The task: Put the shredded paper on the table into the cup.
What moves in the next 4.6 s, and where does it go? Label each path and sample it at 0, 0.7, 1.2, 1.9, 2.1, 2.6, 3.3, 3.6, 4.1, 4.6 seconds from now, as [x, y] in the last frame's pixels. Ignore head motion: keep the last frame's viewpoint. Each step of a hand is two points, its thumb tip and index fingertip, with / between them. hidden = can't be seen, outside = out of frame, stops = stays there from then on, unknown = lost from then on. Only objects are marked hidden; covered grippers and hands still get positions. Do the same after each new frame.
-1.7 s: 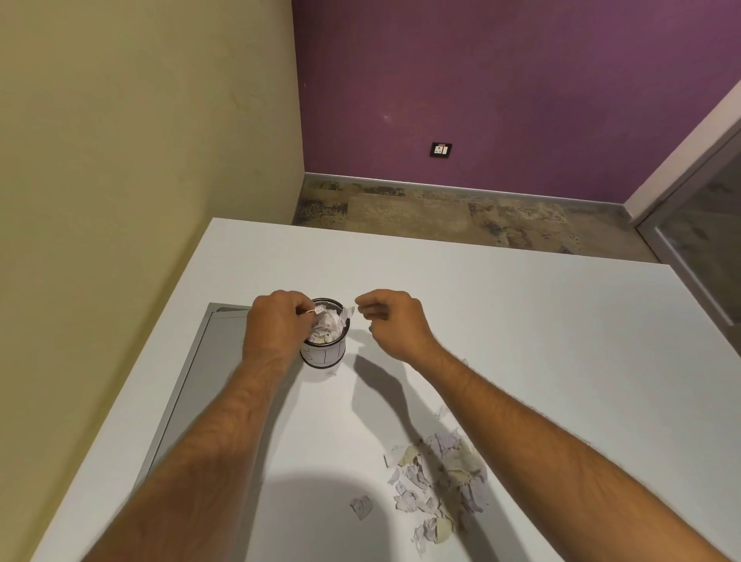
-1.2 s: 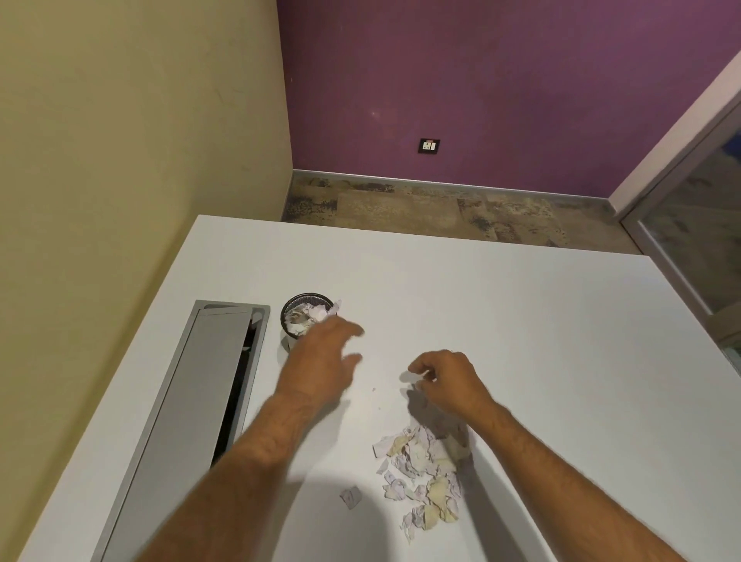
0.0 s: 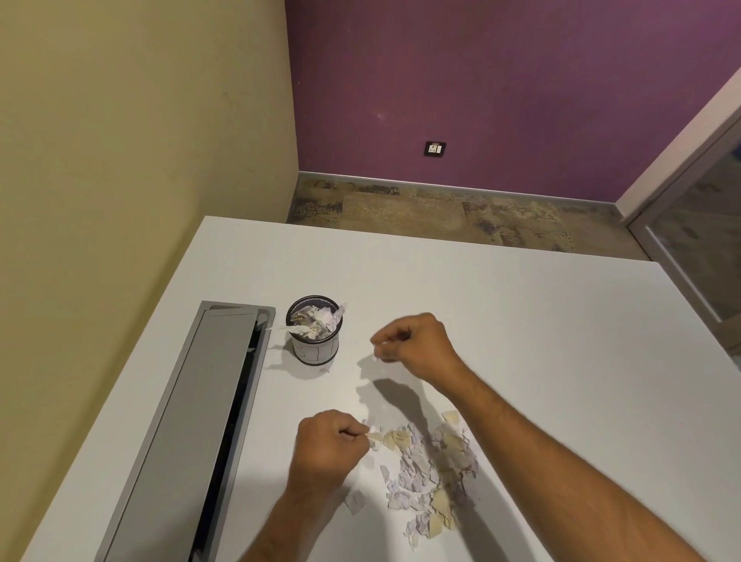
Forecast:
bunch of paper scraps: [373, 438] [307, 305] [308, 315] [308, 315] [308, 315] [308, 315] hidden hidden hidden hidden
bunch of paper scraps: [380, 345] [331, 310] [331, 310] [331, 310] [331, 310] [331, 310] hidden hidden hidden hidden
bunch of paper scraps: hidden [395, 439] [395, 439] [398, 439] [395, 441] [367, 433] [307, 314] stops
bunch of paper scraps: hidden [424, 429] [421, 432] [416, 434] [415, 427] [356, 318] [326, 316] hidden hidden hidden
bunch of paper scraps: hidden hidden hidden hidden hidden hidden hidden [450, 426] [446, 415] [423, 411]
left hand: [358, 443]/[373, 439] [299, 317]/[303, 310] [373, 379]/[382, 354] [399, 439]/[402, 433] [391, 445]/[396, 438] [370, 441]/[377, 429] [301, 321]/[309, 307] [313, 326]/[324, 296] [336, 538]/[386, 466] [378, 498]/[397, 467]
right hand: [379, 355]/[376, 344] [371, 316]/[350, 303] [419, 418]/[407, 399] [423, 438]/[402, 430] [424, 430]/[404, 422] [359, 328]/[350, 315] [362, 316]/[352, 294] [418, 362]/[412, 347] [436, 432]/[438, 404] [438, 422]/[421, 421]

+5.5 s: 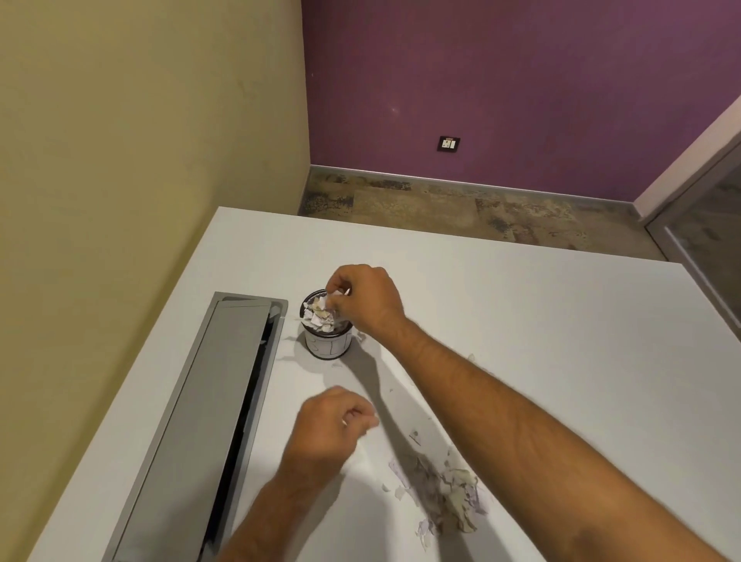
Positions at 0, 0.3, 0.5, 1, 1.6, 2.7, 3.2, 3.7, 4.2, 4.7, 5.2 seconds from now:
bunch of paper scraps: [336, 301] hidden hidden hidden [334, 318] hidden hidden hidden hidden hidden hidden
bunch of paper scraps: hidden hidden hidden hidden [428, 463] [422, 468] [408, 463] [364, 386] [326, 298] [329, 311] hidden
bunch of paper scraps: hidden hidden hidden hidden [476, 454] [472, 452] [451, 383] [336, 308] [335, 315] hidden hidden
left hand: [367, 413]/[369, 414] [303, 353]/[302, 346] [293, 350]/[291, 343] [293, 315]/[297, 307] [317, 311]/[327, 300] [400, 478]/[407, 478] [386, 467]/[399, 464] [353, 394]/[353, 385] [316, 306]/[317, 298] [403, 427]/[401, 387] [403, 473]/[420, 436]
right hand: [328, 306]/[327, 297] [326, 320]/[324, 316] [324, 320]/[325, 313] [324, 318]/[318, 314] [437, 349]/[421, 342] [488, 456]/[476, 446] [450, 381]/[450, 370] [347, 304]/[337, 295] [413, 341]/[397, 332] [442, 456]/[446, 430] [456, 462]/[438, 454]

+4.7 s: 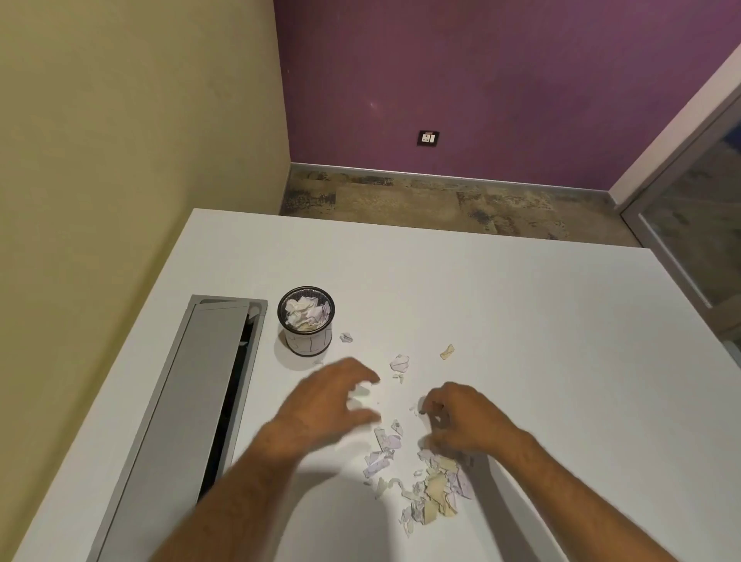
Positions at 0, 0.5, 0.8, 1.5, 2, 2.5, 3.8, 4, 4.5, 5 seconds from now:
bunch of paper scraps: [382, 452] [392, 447] [388, 445] [362, 448] [306, 357] [304, 303] [304, 309] hidden hidden hidden
bunch of paper scraps: hidden hidden [423, 431] [363, 331] [315, 307] [318, 320] [318, 320] hidden hidden hidden
bunch of paper scraps: hidden hidden hidden hidden hidden [444, 465] [441, 454] [442, 421] [337, 302] [311, 310]
bunch of paper scraps: hidden hidden hidden hidden hidden [413, 487] [410, 475] [406, 474] [337, 387] [297, 304]
left hand: [382, 419]/[379, 380] [385, 464]/[401, 427] [384, 446]/[392, 442] [362, 443]/[365, 436] [311, 354]/[303, 340] [299, 307]/[299, 295] [391, 482]/[400, 481] [390, 476]/[400, 475] [331, 390]/[331, 383] [289, 304]/[291, 296]
right hand: [422, 445]/[425, 419] [436, 450]/[419, 444] [439, 442]/[422, 441] [359, 324]/[360, 314] [331, 306]/[310, 292] [380, 330]/[361, 302] [457, 454]/[436, 452] [445, 434]/[433, 422] [338, 311]/[328, 299] [351, 308]/[330, 279]

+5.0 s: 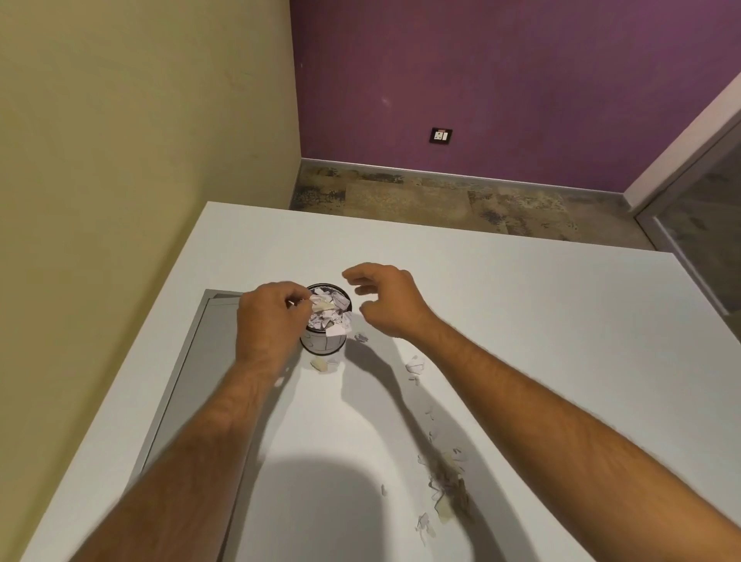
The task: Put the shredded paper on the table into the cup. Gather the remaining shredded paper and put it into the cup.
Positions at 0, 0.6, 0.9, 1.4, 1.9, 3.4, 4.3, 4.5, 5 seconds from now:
bunch of paper scraps: hidden [441, 483] [445, 481] [422, 471] [382, 445] [268, 331] [327, 310] [327, 310] hidden
bunch of paper scraps: hidden [450, 469] [452, 467] [441, 464] [424, 393] hidden hidden hidden hidden
left hand: [307, 301]/[309, 294] [439, 454]/[429, 404] [458, 513]/[440, 455] [414, 477]/[419, 480] [383, 451]/[383, 439] [273, 334]/[265, 325] [323, 306]/[323, 293] [293, 337]/[281, 324] [360, 414]/[330, 375]
right hand: [371, 307]/[349, 276] [458, 459]/[445, 425] [457, 488]/[437, 446] [446, 461]/[428, 460] [415, 402]/[416, 393] [326, 316]/[322, 309] [385, 350]/[374, 346] [374, 368]/[363, 335] [389, 436]/[385, 396]

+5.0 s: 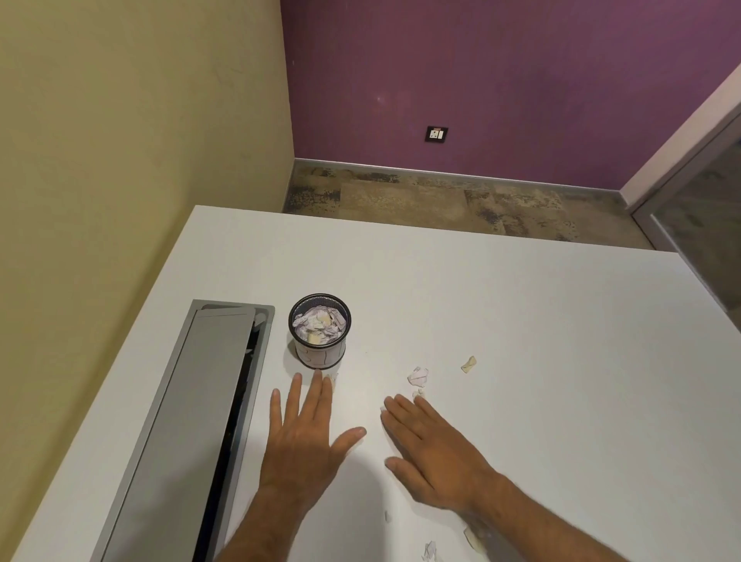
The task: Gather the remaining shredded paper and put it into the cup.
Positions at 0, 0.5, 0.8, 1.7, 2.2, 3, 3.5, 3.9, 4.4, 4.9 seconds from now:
bunch of paper scraps: hidden [397, 421] [397, 421] [397, 480] [394, 444] [396, 459] [380, 463] [355, 463] [309, 321] [312, 322]
bunch of paper scraps: [475, 539] [475, 539] [477, 543] [433, 474] [410, 437] [402, 430] [403, 444] [394, 370] [332, 304] [330, 312]
left hand: [359, 432]/[327, 389] [394, 443]/[358, 385] [419, 532]/[401, 430] [368, 496]/[332, 434] [378, 506]/[332, 432] [395, 472]/[390, 446] [379, 469]/[385, 472] [363, 467]/[365, 462] [309, 332]/[310, 320] [342, 323]/[340, 291]
right hand: [391, 456]/[386, 411] [413, 412]/[430, 357] [410, 500]/[402, 423] [364, 483]/[404, 409] [387, 460]/[413, 390] [408, 457]/[397, 447] [416, 457]/[409, 460] [385, 369]/[387, 363] [331, 320]/[315, 302] [430, 377]/[419, 375]

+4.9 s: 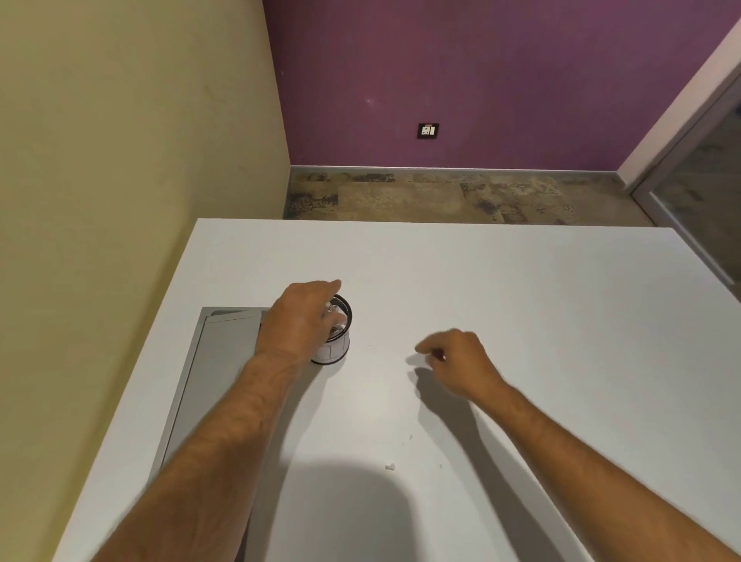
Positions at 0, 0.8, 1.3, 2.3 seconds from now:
left hand: [343, 317]/[339, 287] [380, 494]/[383, 501] [370, 471]/[383, 490] [304, 309]/[309, 315]
right hand: [432, 363]/[421, 362] [434, 483]/[437, 487] [441, 475]/[441, 479] [355, 311]/[345, 304]

